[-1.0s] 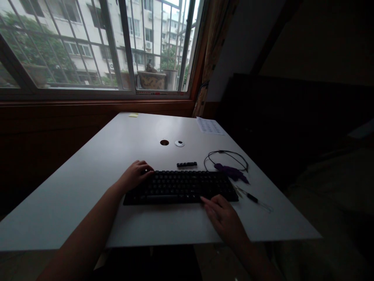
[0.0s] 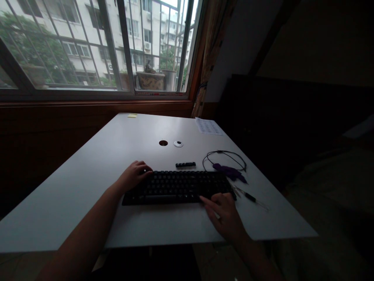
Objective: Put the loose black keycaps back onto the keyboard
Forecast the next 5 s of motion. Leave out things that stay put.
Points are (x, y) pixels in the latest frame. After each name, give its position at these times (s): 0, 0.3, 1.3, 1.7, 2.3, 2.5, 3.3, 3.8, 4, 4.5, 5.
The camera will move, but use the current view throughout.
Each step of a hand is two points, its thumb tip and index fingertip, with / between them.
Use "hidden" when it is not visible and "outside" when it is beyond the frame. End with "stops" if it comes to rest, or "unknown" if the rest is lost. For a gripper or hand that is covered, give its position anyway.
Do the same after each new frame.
black keycap: (177, 165) (177, 165) (177, 165) (177, 165) (177, 165) (177, 165) (177, 165) (184, 167) (196, 178) (205, 192) (206, 194)
right hand: (207, 206)/(200, 197) (208, 206)/(201, 200) (214, 207)/(203, 201) (216, 205)/(206, 204) (215, 206)/(206, 205) (207, 200)/(201, 197) (178, 165)/(175, 162) (186, 168)/(183, 167) (200, 180)/(196, 179) (208, 195)/(205, 194) (209, 195)/(206, 195)

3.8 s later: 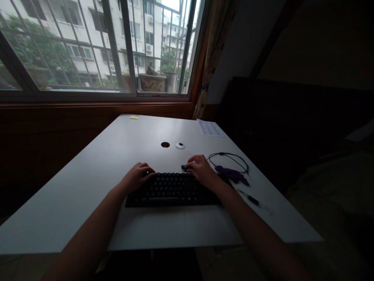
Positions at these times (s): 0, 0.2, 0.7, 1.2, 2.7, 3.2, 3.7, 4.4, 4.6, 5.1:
black keycap: (186, 169) (199, 180) (208, 195) (209, 196) (209, 200) (210, 200) hidden hidden hidden hidden
right hand: (188, 170)/(185, 169) (202, 183)/(199, 182) (211, 198)/(207, 197) (212, 198)/(208, 197) (217, 208)/(209, 201) (218, 207)/(211, 198) (218, 208)/(210, 202) (221, 204)/(214, 201) (216, 189)/(211, 185) (188, 166)/(185, 165)

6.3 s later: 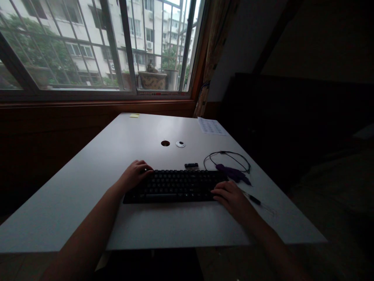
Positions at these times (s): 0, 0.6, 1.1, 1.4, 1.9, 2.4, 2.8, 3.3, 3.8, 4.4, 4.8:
right hand: (215, 195)/(212, 193) (216, 195)/(212, 193) (215, 195)/(211, 192) (215, 195)/(210, 192) (215, 195)/(211, 193) (216, 194)/(212, 193) (215, 194)/(211, 193) (215, 200)/(210, 190) (216, 202)/(209, 194) (217, 203)/(210, 197) (220, 205)/(213, 194)

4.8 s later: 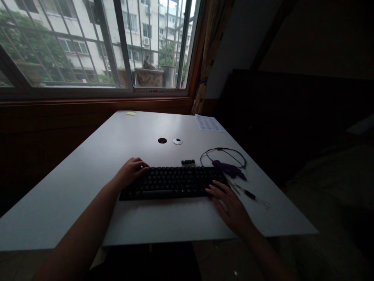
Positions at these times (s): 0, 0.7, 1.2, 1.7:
right hand: (216, 200)/(209, 190) (217, 201)/(211, 195) (217, 201)/(210, 193) (206, 175)/(204, 174)

